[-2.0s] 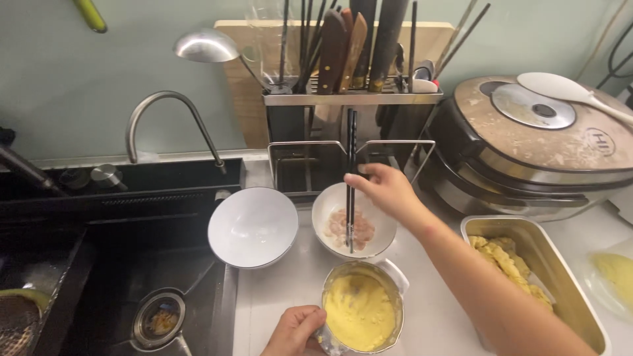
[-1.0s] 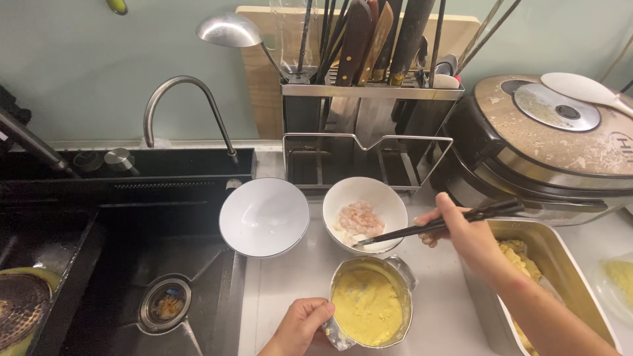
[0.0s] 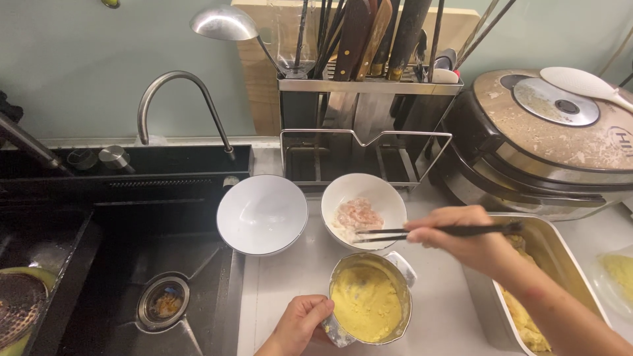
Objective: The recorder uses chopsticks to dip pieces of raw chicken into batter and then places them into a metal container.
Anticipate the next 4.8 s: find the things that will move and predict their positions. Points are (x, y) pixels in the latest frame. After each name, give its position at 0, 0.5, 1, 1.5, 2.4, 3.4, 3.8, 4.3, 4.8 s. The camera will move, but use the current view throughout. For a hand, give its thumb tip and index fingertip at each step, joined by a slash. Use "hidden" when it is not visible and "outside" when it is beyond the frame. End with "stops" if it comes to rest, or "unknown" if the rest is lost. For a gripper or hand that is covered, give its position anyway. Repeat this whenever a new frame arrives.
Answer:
black chopsticks: (438, 232) (434, 227) (490, 224) (463, 265) (361, 163) stops
small raw chicken piece: (348, 235) (343, 226) (376, 220) (354, 303) (354, 303) hidden hidden hidden hidden
right hand: (413, 236)/(407, 226) (456, 202)/(432, 222) (530, 195)/(500, 220) (455, 246)/(436, 265) (374, 240)/(373, 257) (352, 312)/(339, 284) (351, 314)/(338, 288) (350, 314)/(337, 281) (349, 312)/(338, 295)

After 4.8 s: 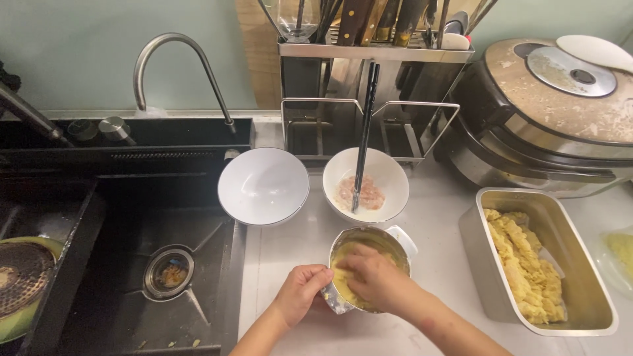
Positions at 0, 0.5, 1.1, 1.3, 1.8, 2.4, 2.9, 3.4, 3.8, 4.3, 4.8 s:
black chopsticks: (365, 136) (365, 136) (365, 136) (365, 136) (365, 136) (365, 136) (365, 136) (365, 136) (369, 136) (440, 172) (435, 195)
small raw chicken piece: hidden hidden (341, 272) (341, 272) (340, 271) (357, 259) (444, 233) hidden hidden hidden hidden
left hand: (330, 271)/(336, 289) (329, 270)/(335, 288) (328, 269)/(335, 286) (329, 269)/(337, 287) (330, 269)/(332, 288) (329, 272)/(335, 288) (319, 270)/(325, 276) (323, 269)/(328, 274) (333, 268)/(338, 283) stops
right hand: (351, 282)/(340, 266) (351, 283)/(340, 249) (348, 279)/(340, 266) (349, 280)/(339, 268) (349, 286)/(334, 262) (364, 245)/(343, 244) (451, 240)/(437, 223) (576, 237)/(562, 223) (381, 124)/(378, 131) (424, 160)/(419, 162) (412, 183)/(403, 188)

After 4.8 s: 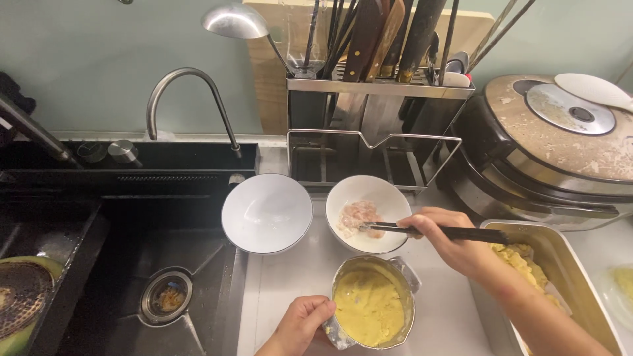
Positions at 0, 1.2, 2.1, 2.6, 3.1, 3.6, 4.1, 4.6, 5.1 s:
black chopsticks: (435, 231) (427, 234) (458, 224) (447, 224) (459, 217) (443, 232) (473, 228) (469, 276) (377, 173)
long raw chicken strip: hidden hidden hidden (364, 239) (367, 239) (352, 239) (367, 223) (356, 307) (356, 307)
right hand: (412, 222)/(403, 226) (409, 223)/(399, 228) (435, 221)/(430, 222) (443, 201)/(423, 223) (445, 202)/(435, 213) (449, 204)/(423, 229) (504, 204)/(474, 223) (448, 268)/(436, 278) (369, 134)/(372, 178)

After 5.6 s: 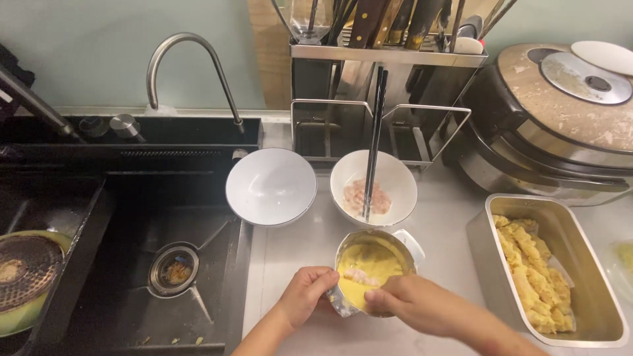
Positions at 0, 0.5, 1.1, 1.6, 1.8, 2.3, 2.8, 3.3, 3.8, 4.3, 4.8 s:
long raw chicken strip: (361, 277) hidden hidden (346, 268) (347, 271) (349, 277) (352, 283) (358, 275) (366, 266) (374, 256) (483, 216)
left hand: (336, 273)/(344, 290) (336, 274)/(341, 292) (336, 275)/(344, 293) (336, 273)/(340, 292) (337, 274)/(342, 292) (335, 274)/(341, 293) (336, 274)/(343, 292) (336, 275)/(343, 292) (336, 275)/(342, 294) (336, 276)/(343, 293) (321, 273)/(328, 279)
right hand: (371, 294)/(384, 315) (365, 277)/(359, 248) (363, 292)/(347, 269) (360, 291)/(348, 255) (362, 290)/(345, 267) (357, 291)/(345, 261) (360, 293)/(346, 276) (355, 290)/(344, 260) (358, 273)/(347, 255) (384, 247)/(360, 245) (486, 220)/(471, 208)

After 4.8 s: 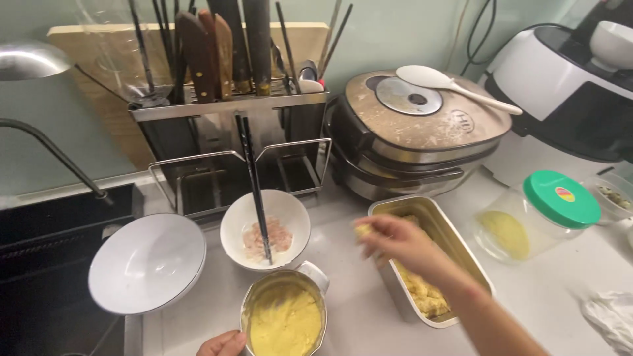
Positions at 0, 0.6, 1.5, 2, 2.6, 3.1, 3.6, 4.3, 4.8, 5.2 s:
black chopsticks: (255, 190) (255, 190) (327, 222) (346, 206) (332, 216) (343, 216) (341, 215) (339, 226) (345, 215) (307, 240)
left hand: (248, 331)/(257, 335) (247, 331)/(257, 332) (253, 333)/(266, 344) (251, 334)/(264, 345) stops
right hand: (366, 236)/(355, 227) (375, 172)/(363, 167) (307, 242)/(301, 232) (332, 190)/(329, 208) (312, 211)/(310, 218) (317, 219)/(313, 215) (326, 200)/(322, 219) (321, 226)/(318, 227) (324, 207)/(322, 216) (284, 255)/(277, 245)

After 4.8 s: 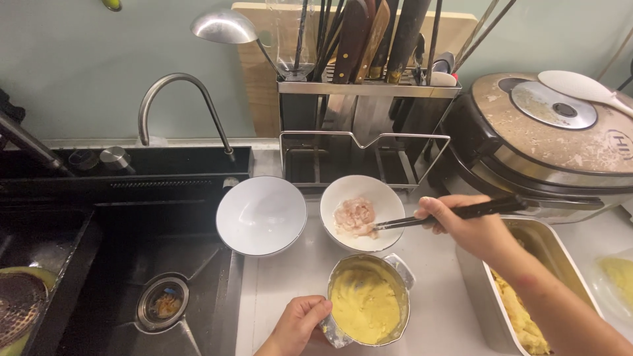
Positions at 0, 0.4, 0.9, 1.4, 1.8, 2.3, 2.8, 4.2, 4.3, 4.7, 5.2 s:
black chopsticks: (447, 215) (407, 229) (425, 212) (425, 203) (423, 220) (417, 221) (429, 207) (421, 205) (415, 208) (433, 200) (431, 206)
raw chicken morsel: hidden hidden hidden (346, 207) (344, 212) (345, 206) (339, 212) (348, 210) (340, 212) (343, 195) (347, 204)
right hand: (427, 201)/(420, 210) (382, 237)/(375, 226) (420, 188)/(405, 212) (413, 189)/(402, 199) (402, 210)/(401, 213) (390, 222)/(392, 219) (429, 186)/(411, 203) (399, 196)/(397, 203) (397, 195)/(392, 206) (445, 177)/(424, 195) (412, 199)/(406, 197)

